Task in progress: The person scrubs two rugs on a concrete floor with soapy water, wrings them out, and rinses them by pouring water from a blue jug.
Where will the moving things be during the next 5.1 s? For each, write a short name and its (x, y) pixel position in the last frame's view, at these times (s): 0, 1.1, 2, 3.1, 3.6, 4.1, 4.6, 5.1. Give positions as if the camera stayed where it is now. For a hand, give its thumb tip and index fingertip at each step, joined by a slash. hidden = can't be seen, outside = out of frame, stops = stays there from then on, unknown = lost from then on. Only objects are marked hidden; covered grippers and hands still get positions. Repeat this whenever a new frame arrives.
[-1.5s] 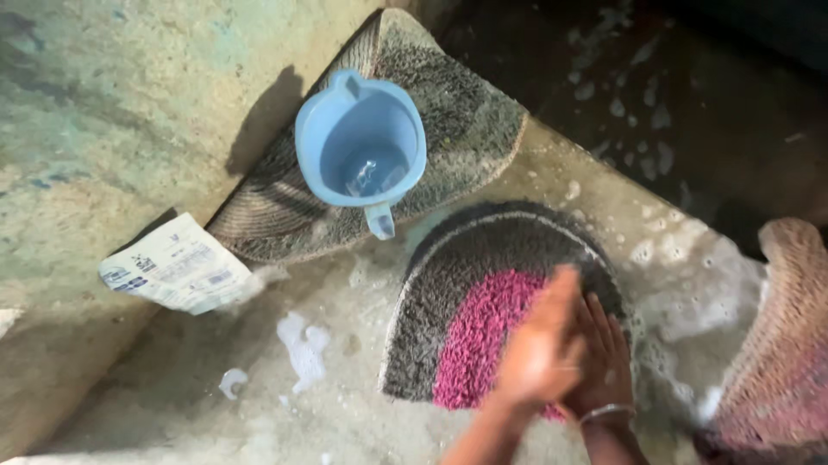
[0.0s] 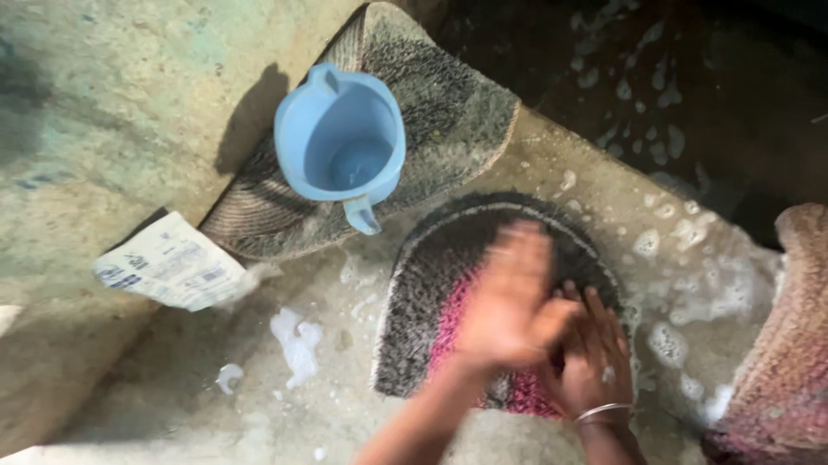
pink and gray shaggy rug: (492, 304) (492, 304) (519, 302) outside outside outside outside (697, 447)
left hand: (554, 305)/(524, 240) (485, 374)/(452, 299) (464, 356)/(467, 350) outside outside/(467, 379) (525, 377)/(541, 328) outside/(804, 415) unknown
right hand: (535, 344)/(559, 294) (541, 336)/(561, 291) (574, 422)/(597, 370) (710, 454)/(701, 402) outside outside outside outside

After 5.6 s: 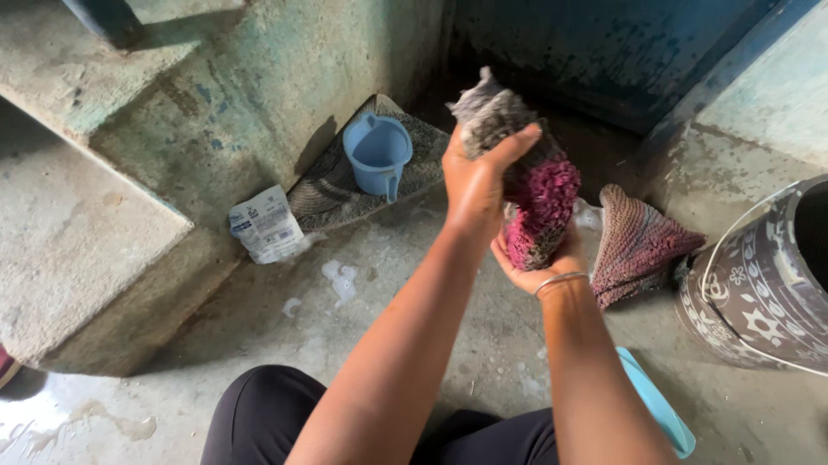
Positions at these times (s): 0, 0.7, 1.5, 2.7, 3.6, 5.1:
pink and gray shaggy rug: (528, 178) (527, 195) (488, 192) (492, 200) (509, 190) (563, 274)
left hand: (536, 135)/(513, 109) (567, 163)/(564, 118) (527, 138)/(545, 138) (561, 205)/(564, 199) (480, 76)/(482, 96) (503, 253)/(496, 239)
right hand: (563, 210)/(529, 203) (559, 225)/(498, 215) (493, 238)/(494, 210) (448, 268)/(450, 255) (549, 240)/(563, 222) (659, 231)/(681, 204)

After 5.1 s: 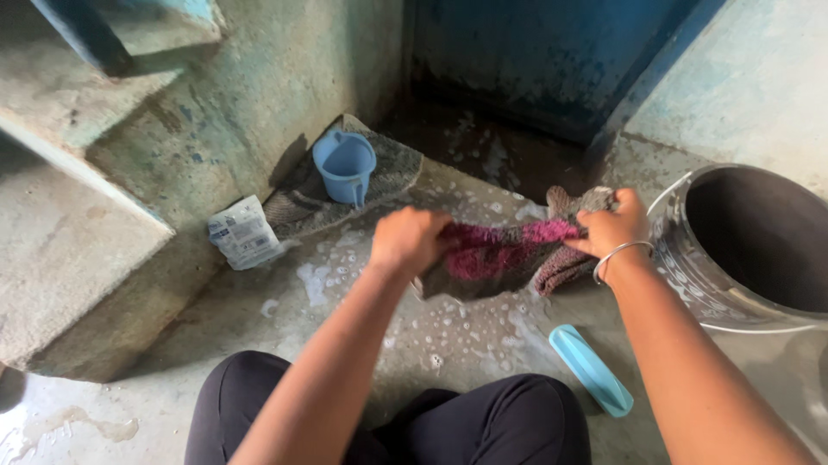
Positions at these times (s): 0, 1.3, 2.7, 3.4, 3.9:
pink and gray shaggy rug: (502, 252) (581, 198) (593, 277) stops
blue plastic jug: (345, 165) (345, 165) (325, 167) (495, 196) (540, 216)
left hand: (452, 236)/(447, 225) (501, 218)/(519, 178) (314, 254)/(313, 250) (311, 250)/(304, 239) (320, 259)/(322, 244)
right hand: (583, 216)/(601, 193) (613, 183)/(589, 161) (350, 221)/(359, 193) (483, 228)/(506, 213) (450, 237)/(448, 226)

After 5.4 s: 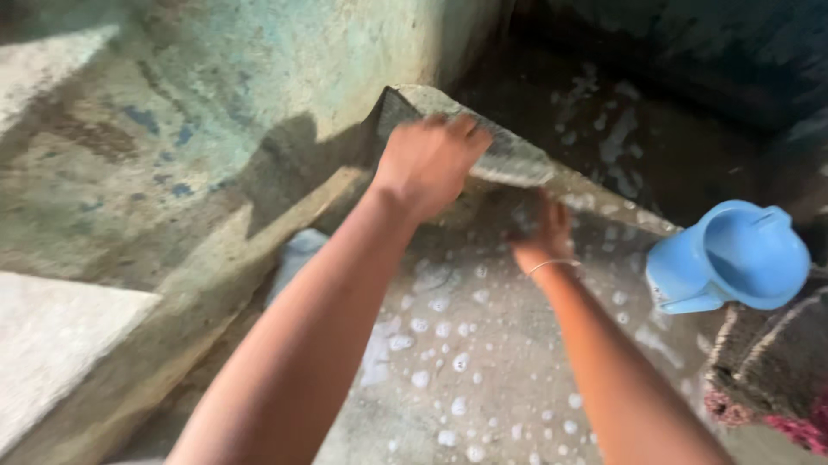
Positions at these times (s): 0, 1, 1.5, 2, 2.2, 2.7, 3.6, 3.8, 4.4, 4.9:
gray-green oval rug: (453, 142) (559, 143) (507, 268) (510, 280) stops
blue plastic jug: (731, 258) (731, 258) (731, 258) (751, 295) (772, 311) outside outside outside outside (456, 321)
left hand: (454, 165)/(474, 149) outside (441, 358)/(455, 330) (555, 406)/(552, 348) (704, 418)/(701, 346) outside outside outside (547, 273)/(562, 272) (397, 269)/(406, 268)
right hand: (502, 242)/(543, 188) (720, 103)/(748, 115) (638, 348)/(610, 320) (697, 318)/(733, 312) (781, 324)/(799, 320) outside outside outside outside (480, 336)/(476, 314)

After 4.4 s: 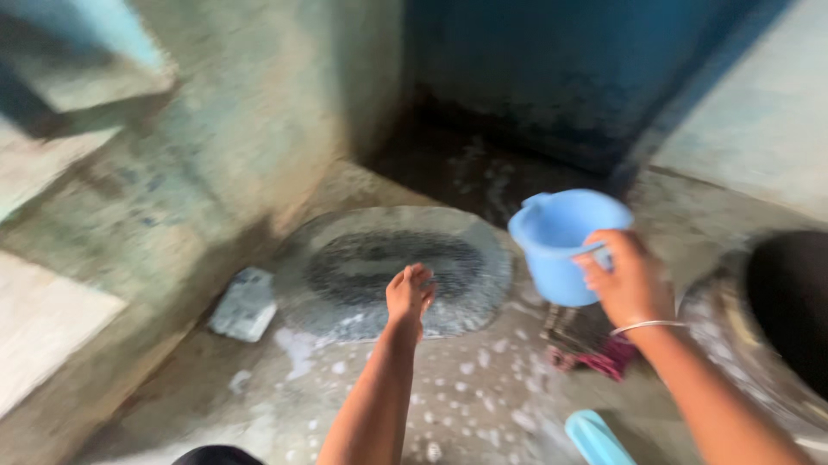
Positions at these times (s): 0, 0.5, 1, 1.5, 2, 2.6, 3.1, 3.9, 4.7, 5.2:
blue plastic jug: (569, 243) (315, 289) (348, 321) (460, 330) (510, 310) (531, 282) (521, 255) (477, 223) (387, 225) (325, 241)
left hand: (407, 269)/(421, 269) (300, 286)/(309, 284) (340, 327)/(340, 315) (373, 352)/(368, 319) (359, 372)/(372, 320) (359, 368)/(371, 318) (361, 352)/(375, 321) (365, 344)/(376, 321) stops
right hand: (577, 259)/(590, 243) (332, 296)/(328, 280) (364, 326)/(354, 318) (479, 336)/(472, 325) (524, 311)/(518, 299) (537, 276)/(537, 267) (525, 249)/(525, 240) (472, 215)/(472, 206) (380, 218)/(374, 203) (318, 237)/(311, 226)

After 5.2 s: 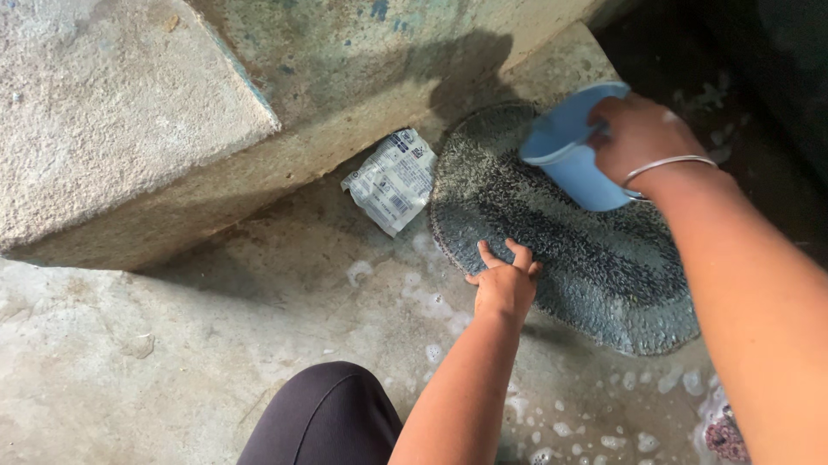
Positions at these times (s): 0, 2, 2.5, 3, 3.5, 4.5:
blue plastic jug: (585, 147) hidden hidden hidden outside outside
left hand: (515, 283)/(539, 263) (505, 300)/(535, 277) (497, 290)/(524, 262) (490, 322)/(535, 265) (497, 330)/(546, 266) (525, 304)/(574, 285)

